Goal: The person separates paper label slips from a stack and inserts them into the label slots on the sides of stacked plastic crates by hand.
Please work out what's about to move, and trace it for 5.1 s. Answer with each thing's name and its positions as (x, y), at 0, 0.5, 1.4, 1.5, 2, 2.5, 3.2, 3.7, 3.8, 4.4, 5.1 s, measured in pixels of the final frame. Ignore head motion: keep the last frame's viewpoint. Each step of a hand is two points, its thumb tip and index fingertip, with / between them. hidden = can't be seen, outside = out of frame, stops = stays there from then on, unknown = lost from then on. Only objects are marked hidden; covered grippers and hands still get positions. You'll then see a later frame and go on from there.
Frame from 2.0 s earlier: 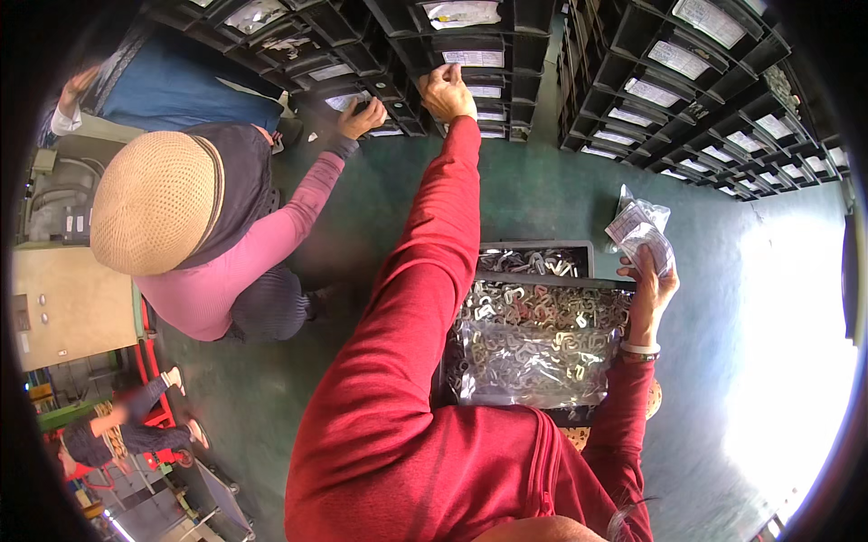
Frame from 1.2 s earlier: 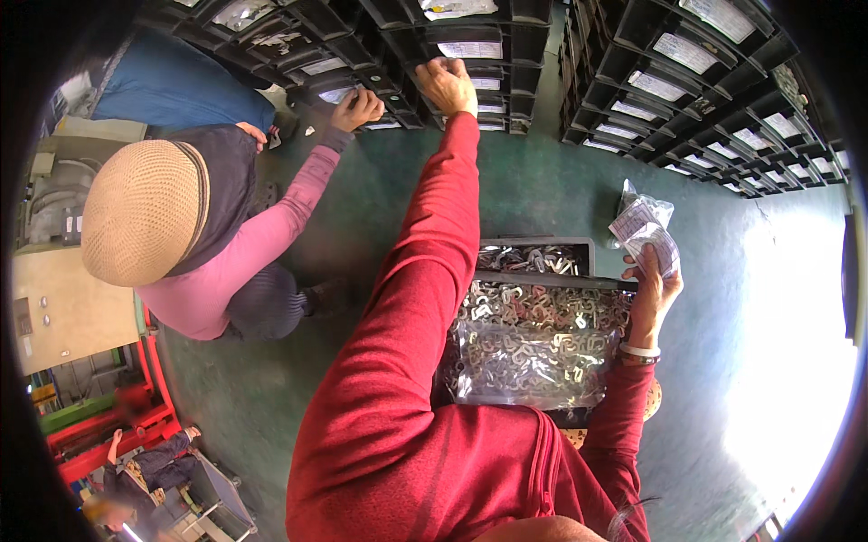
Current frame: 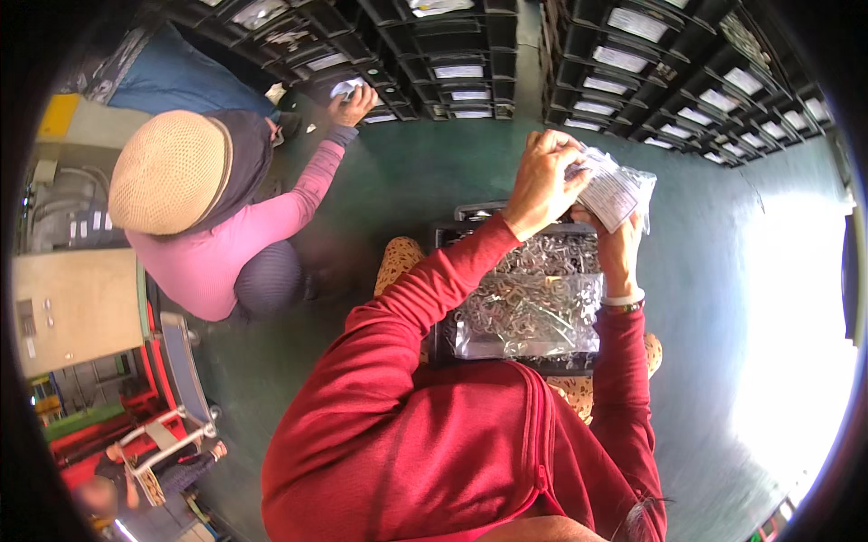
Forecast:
stack of paper label slips: (610, 194) (609, 175) (625, 181) (624, 180) (622, 178) (620, 175) (616, 170) (612, 163) (614, 166) (590, 181) (583, 209)
white paper label slip: (458, 72) (458, 72) (450, 66) (450, 67) (451, 66) (456, 66) (453, 68) (617, 149) (662, 207) (595, 194) hidden
left hand: (587, 175)/(579, 162) (515, 113)/(498, 92) (440, 78)/(437, 83) (440, 79)/(436, 82) (446, 78)/(439, 79) (447, 74)/(441, 78) (454, 74)/(452, 75) (559, 119)/(566, 113) (589, 146)/(589, 142) (578, 157)/(575, 119) (575, 186)/(578, 170)
right hand: (617, 191)/(598, 175) (617, 188)/(616, 176) (626, 189)/(624, 184) unknown

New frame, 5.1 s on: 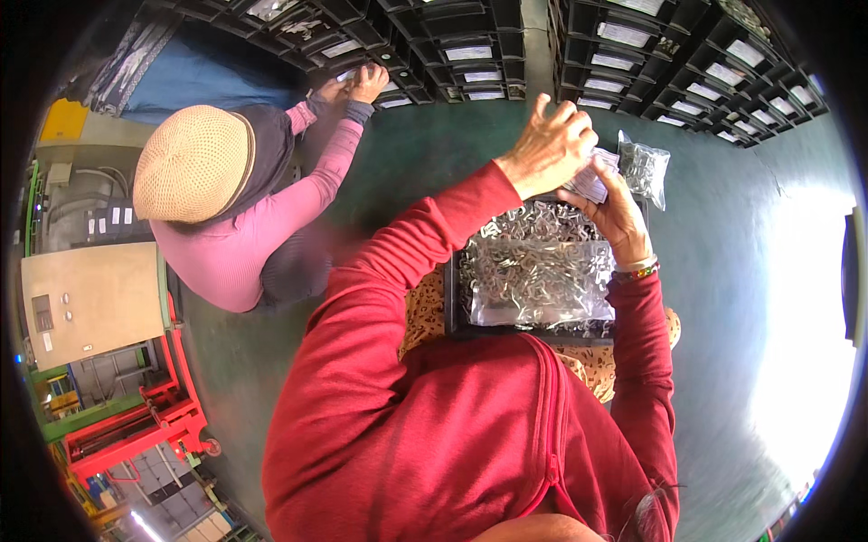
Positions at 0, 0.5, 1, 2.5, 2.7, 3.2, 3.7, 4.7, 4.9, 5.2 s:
stack of paper label slips: (593, 176) (623, 152) (630, 163) (619, 158) (608, 145) (614, 153) (633, 172) stops
white paper label slip: (481, 76) (481, 76) (487, 82) (603, 138) (590, 127) hidden hidden hidden hidden hidden
left hand: (584, 155)/(586, 139) (487, 100)/(489, 98) (480, 83)/(466, 85) (600, 147)/(592, 140) (588, 133)/(579, 127) (478, 115)/(472, 110) (483, 103)/(474, 103) (472, 106)/(471, 105) stops
right hand: (602, 170)/(586, 155) (632, 161)/(632, 146) (635, 162)/(633, 154) (653, 156)/(618, 143) (612, 150)/(605, 137) (629, 159)/(630, 152) (638, 174)/(642, 170) stops

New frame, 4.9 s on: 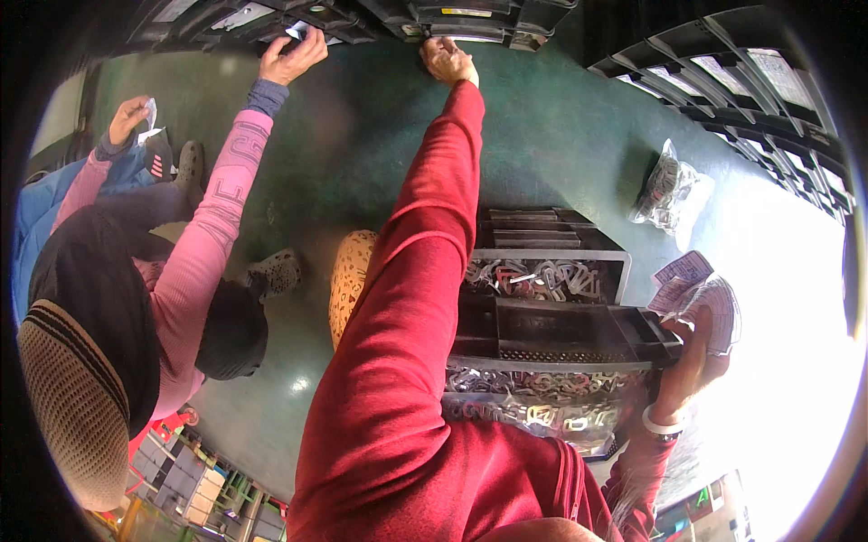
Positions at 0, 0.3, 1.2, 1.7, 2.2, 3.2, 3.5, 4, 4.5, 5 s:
stack of paper label slips: (697, 297) (696, 300) (688, 302) (692, 304) (687, 297) (657, 291) (656, 286) (659, 289) stops
white paper label slip: (464, 39) (466, 40) (472, 41) (469, 40) (455, 39) (521, 57) (518, 56) (533, 64) (528, 57) hidden
left hand: (446, 41)/(444, 42) (446, 40)/(443, 39) (472, 42)/(478, 43) (474, 38)/(475, 36) (456, 43)/(460, 43) (447, 49)/(482, 30) (450, 44)/(483, 29) (452, 48)/(491, 29) (437, 39)/(483, 27) (485, 48)/(485, 42)
right hand: (703, 313)/(704, 299) (702, 315)/(705, 301) (695, 313)/(703, 294) (698, 315)/(701, 300) (694, 310)/(702, 294) (676, 322)/(686, 281) (676, 306)/(684, 276) (675, 321)/(687, 277) (675, 320)/(688, 277) (669, 329)/(687, 280)

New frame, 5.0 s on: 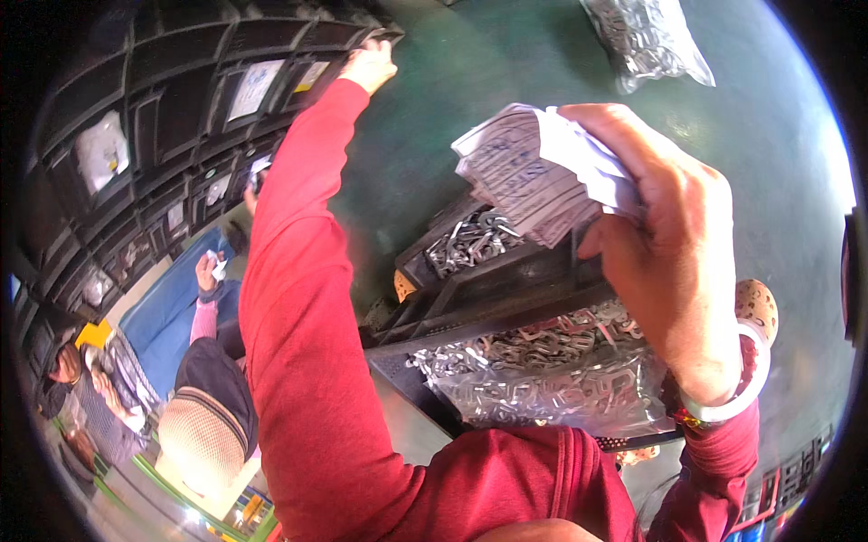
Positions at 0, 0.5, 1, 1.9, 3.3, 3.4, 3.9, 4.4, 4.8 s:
stack of paper label slips: (540, 171) (526, 172) (528, 172) (552, 167) (608, 181) (649, 199) (629, 401) (642, 361) (609, 306)
white paper label slip: hidden hidden hidden (366, 66) (515, 312) (591, 234) hidden hidden hidden
left hand: (375, 67)/(372, 63) (370, 62)/(365, 61) (370, 68)/(368, 63) (363, 76)/(365, 70) (488, 245)/(499, 146) (624, 270)/(685, 150) (641, 416)/(790, 384) (648, 380)/(670, 189) (586, 322)/(559, 213)
right hand: (630, 212)/(567, 122) (609, 217)/(564, 140) (624, 207)/(565, 123) (609, 164)/(580, 112) (593, 152)/(563, 107) (612, 159)/(568, 121) (773, 341)/(676, 266) (735, 393)/(686, 332) (660, 330)/(600, 193)

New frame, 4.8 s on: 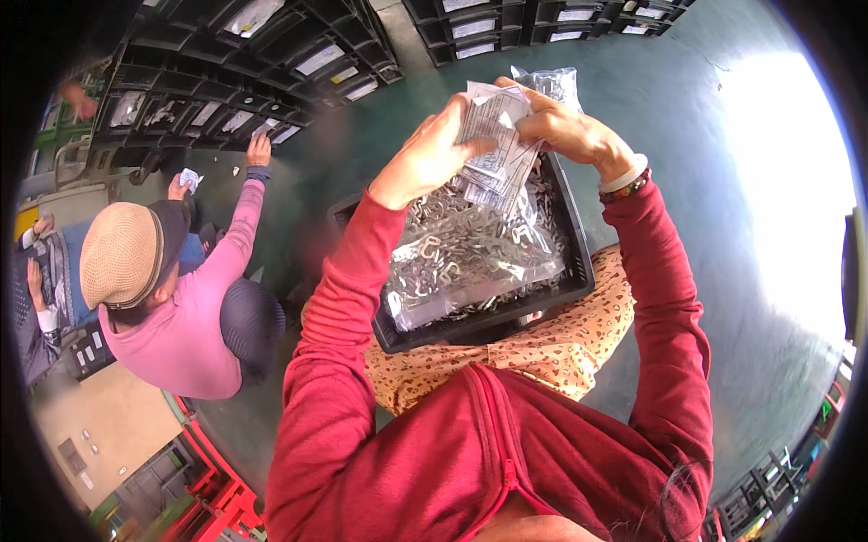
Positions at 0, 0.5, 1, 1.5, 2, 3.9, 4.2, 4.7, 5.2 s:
stack of paper label slips: (498, 144) (467, 147) (346, 140) (378, 133) (301, 183) hidden hidden hidden hidden
small clear bag of metal parts: (549, 89) (549, 89) (542, 101) (567, 78) (469, 218) hidden hidden hidden hidden
left hand: (487, 146)/(476, 103) (464, 143)/(471, 119) (328, 137)/(328, 132) (381, 135)/(359, 115) (290, 194)/(283, 192) (110, 377)/(125, 345) unknown
right hand: (520, 136)/(491, 96) (496, 141)/(477, 97) (542, 96)/(567, 94) (606, 97)/(593, 74) (497, 196)/(492, 191) (826, 341)/(823, 332) unknown

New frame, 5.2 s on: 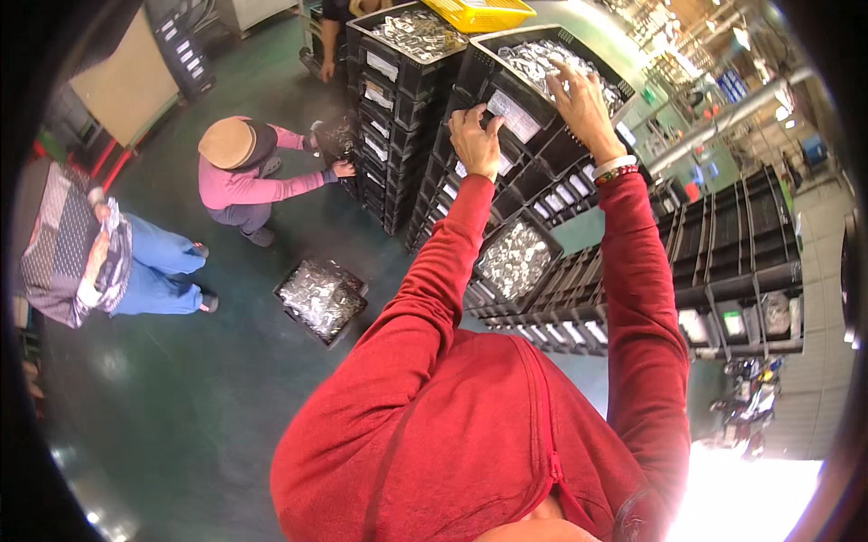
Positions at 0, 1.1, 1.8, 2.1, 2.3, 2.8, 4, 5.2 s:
white paper label slip: (513, 117) (512, 116) (533, 234) (550, 210) (593, 134) (601, 77) (609, 79) (600, 76)
left hand: (501, 119)/(483, 107) (502, 113)/(488, 105) (524, 215)/(519, 210) (530, 190)/(528, 183) (474, 157)/(460, 148) (479, 150)/(466, 142) (473, 142)/(471, 138) (473, 132)/(472, 129)
right hand: (549, 79)/(553, 60) (583, 66)/(578, 60) (617, 169)/(616, 113) (548, 201)/(545, 181) (596, 124)/(604, 100) (596, 72)/(607, 55) (608, 72)/(612, 63) (603, 72)/(609, 64)

